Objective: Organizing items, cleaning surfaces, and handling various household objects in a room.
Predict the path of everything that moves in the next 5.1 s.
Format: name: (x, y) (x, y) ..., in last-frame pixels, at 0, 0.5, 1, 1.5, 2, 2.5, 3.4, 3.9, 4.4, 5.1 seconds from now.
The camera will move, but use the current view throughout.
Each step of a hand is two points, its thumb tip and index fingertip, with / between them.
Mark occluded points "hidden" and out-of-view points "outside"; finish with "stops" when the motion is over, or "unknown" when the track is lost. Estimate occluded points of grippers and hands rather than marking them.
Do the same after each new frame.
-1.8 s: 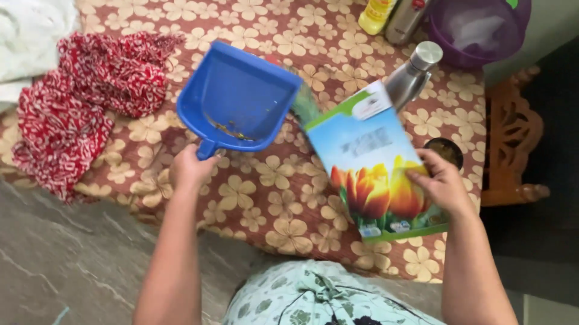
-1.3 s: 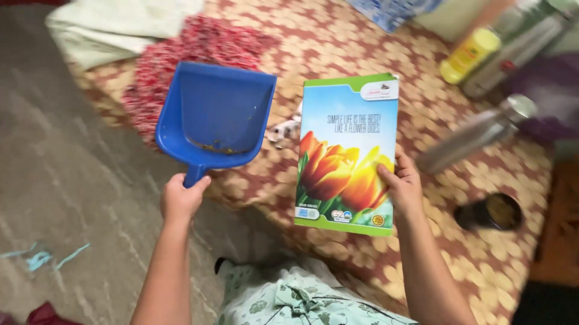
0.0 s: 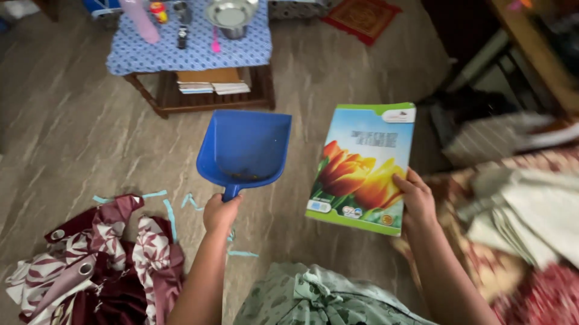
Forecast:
blue plastic dustpan: (244, 152) (136, 163) (99, 151) (97, 141) (162, 128) (272, 89) (381, 75) (401, 93) (420, 67) (420, 67)
notebook with tulip cover: (362, 168) (225, 118) (182, 114) (168, 97) (181, 80) (181, 80) hidden hidden hidden hidden
left hand: (242, 197)/(234, 204) (159, 203)/(150, 215) (125, 187)/(118, 201) (120, 174)/(116, 185) (156, 166)/(149, 168) (247, 104)/(246, 111) (371, 66)/(367, 63) (401, 48)/(402, 37) (433, 26)/(436, 13) (479, 11)/outside
right hand: (398, 175)/(395, 164) (258, 119)/(253, 115) (206, 121)/(207, 117) (192, 114)/(194, 110) (220, 106)/(217, 108) (272, 121)/(270, 125) (377, 84)/(376, 89) (390, 98)/(393, 99) (402, 85)/(408, 87) (482, 11)/(501, 0)

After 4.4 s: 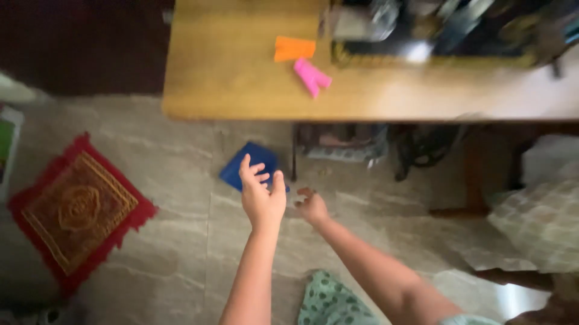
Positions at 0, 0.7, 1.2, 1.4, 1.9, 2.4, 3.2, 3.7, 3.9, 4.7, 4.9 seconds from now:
pink and orange clothespins: (304, 63) (258, 30) (265, 55) (291, 23) (494, 111) outside outside (562, 198) hidden hidden hidden
beige patterned tote bag: (538, 226) (538, 226) (538, 226) (538, 226) (538, 226) (497, 195) (531, 191) (516, 181) (531, 198) (509, 189) (509, 189)
left hand: (279, 173)/(246, 156) (254, 69)/(229, 40) (255, 37)/(246, 42) (287, 46)/(297, 66) (445, 93)/(450, 122) (530, 179)/(517, 162) (543, 228)/(552, 215) (528, 225)/(532, 213) (578, 191)/outside (491, 64)/(496, 24) (488, 44)/(464, 4)
right hand: (297, 203)/(300, 193) (269, 73)/(266, 35) (283, 92)/(269, 71) (309, 78)/(296, 51) (457, 131)/(482, 107) outside outside (524, 204)/(526, 194) (568, 198)/(562, 191) outside (576, 82)/outside

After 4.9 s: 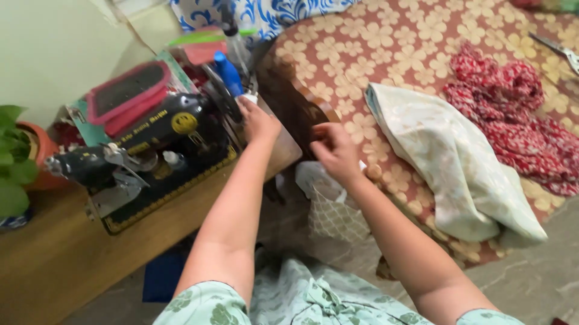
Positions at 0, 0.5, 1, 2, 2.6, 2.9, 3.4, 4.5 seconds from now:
white plug adapter: (248, 101) (250, 98) (256, 119) (164, 162) (153, 155) stops
small bottle with white cap: (174, 161) (174, 161) (166, 172) (153, 191) (160, 229) (181, 275) (165, 303) hidden
left hand: (272, 116)/(239, 97) (290, 115)/(253, 101) (195, 93)/(190, 94) (167, 190)/(141, 181) (176, 227)/(148, 213) (193, 269)/(171, 260) (179, 292)/(159, 295) (182, 218)/(177, 215)
right hand: (315, 142)/(318, 127) (262, 111)/(260, 96) (257, 137)/(270, 114) (171, 171)/(183, 143) (234, 208)/(233, 193) (292, 224)/(291, 214) (187, 311)/(166, 290) (221, 199)/(220, 194)

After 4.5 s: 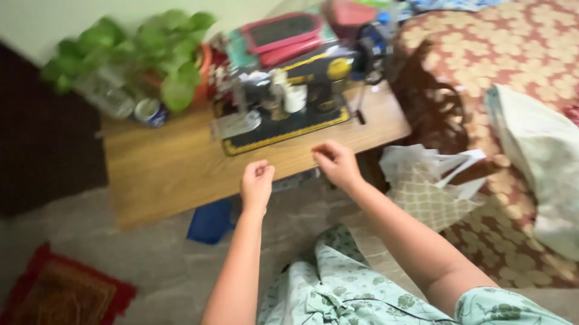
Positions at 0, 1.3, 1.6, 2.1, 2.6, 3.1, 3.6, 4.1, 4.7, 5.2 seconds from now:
clear spray bottle with black nozzle: hidden (347, 33) (328, 43) (327, 30) (317, 21) stops
left hand: (270, 168)/(266, 164) (360, 66)/(351, 57) (363, 74)/(353, 66) (360, 69)/(351, 63) (339, 41)/(330, 36) (338, 57)/(325, 34) (343, 164)/(331, 155) (375, 185)/(363, 170) (220, 184)/(208, 180) (114, 162)/(92, 164)
right hand: (314, 157)/(313, 153) (337, 64)/(347, 41) (326, 78)/(330, 50) (322, 58)/(331, 35) (353, 46)/(355, 42) (396, 106)/(397, 99) (430, 193)/(440, 173) (397, 166)/(411, 164) (378, 147)/(383, 140) (342, 142)/(369, 146)

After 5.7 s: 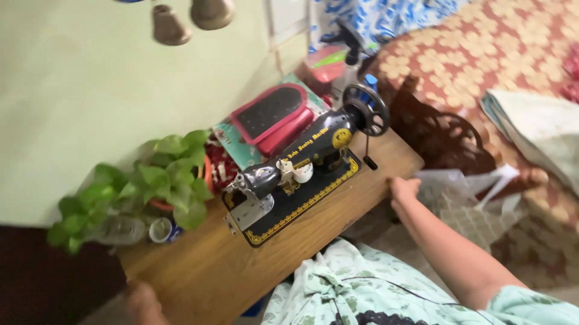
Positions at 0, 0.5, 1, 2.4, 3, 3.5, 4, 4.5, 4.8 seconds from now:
carved wooden chair: (452, 140) (452, 140) (452, 140) (452, 140) (452, 140) (470, 132) (445, 145) (460, 143) (469, 140)
left hand: (157, 288)/(146, 295) (234, 225)/(239, 223) (447, 95)/(447, 99) (383, 82)/(378, 88) (388, 89)/(376, 100) (404, 86)/(390, 91) (396, 110)/(390, 103) (407, 104)/(400, 99) (497, 144)/(483, 129)
right hand: (390, 177)/(409, 178) (394, 180)/(402, 183) outside outside/(578, 258) outside/(570, 255) (525, 183)/(535, 178) (511, 195)/(515, 195) (511, 194)/(518, 195) (551, 200)/(558, 192)

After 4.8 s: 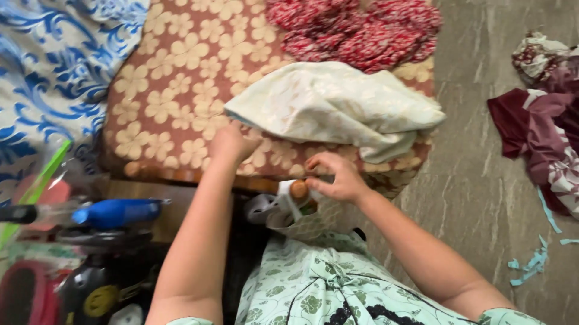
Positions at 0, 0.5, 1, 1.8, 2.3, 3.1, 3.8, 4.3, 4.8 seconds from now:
cream cloth: (335, 107) (309, 93) (334, 78) (270, 73) stops
red and white patterned cloth: (353, 32) (353, 32) (353, 32) (358, 29) outside outside (323, 14) (310, 29) (310, 29)
left hand: (257, 140)/(241, 128) (284, 82)/(255, 122) (311, 62)/(295, 55) (328, 36)/(295, 22) outside outside outside outside outside
right hand: (313, 180)/(314, 167) (426, 121)/(430, 112) (408, 81)/(396, 83) (418, 34)/(402, 40) outside outside outside outside outside

